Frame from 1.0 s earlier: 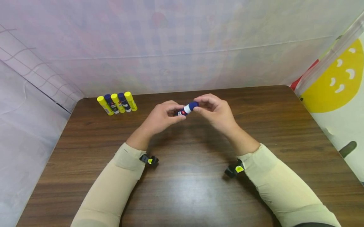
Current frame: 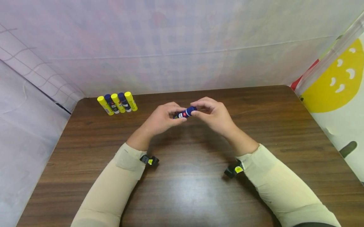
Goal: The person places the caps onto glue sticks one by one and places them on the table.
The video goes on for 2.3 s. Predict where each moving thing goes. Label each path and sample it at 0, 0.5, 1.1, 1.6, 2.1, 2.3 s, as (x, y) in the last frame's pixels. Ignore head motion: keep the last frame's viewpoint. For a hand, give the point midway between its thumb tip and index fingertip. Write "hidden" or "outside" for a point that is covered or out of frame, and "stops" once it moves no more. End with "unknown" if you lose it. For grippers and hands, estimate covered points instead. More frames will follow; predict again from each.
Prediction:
blue glue stick: (181, 115) (182, 116) (182, 115) (178, 114) (165, 109) (156, 107)
blue glue stick cap: (192, 110) (192, 111) (191, 111) (188, 110) (173, 103) (163, 100)
left hand: (192, 116) (193, 116) (193, 116) (188, 115) (175, 108) (167, 105)

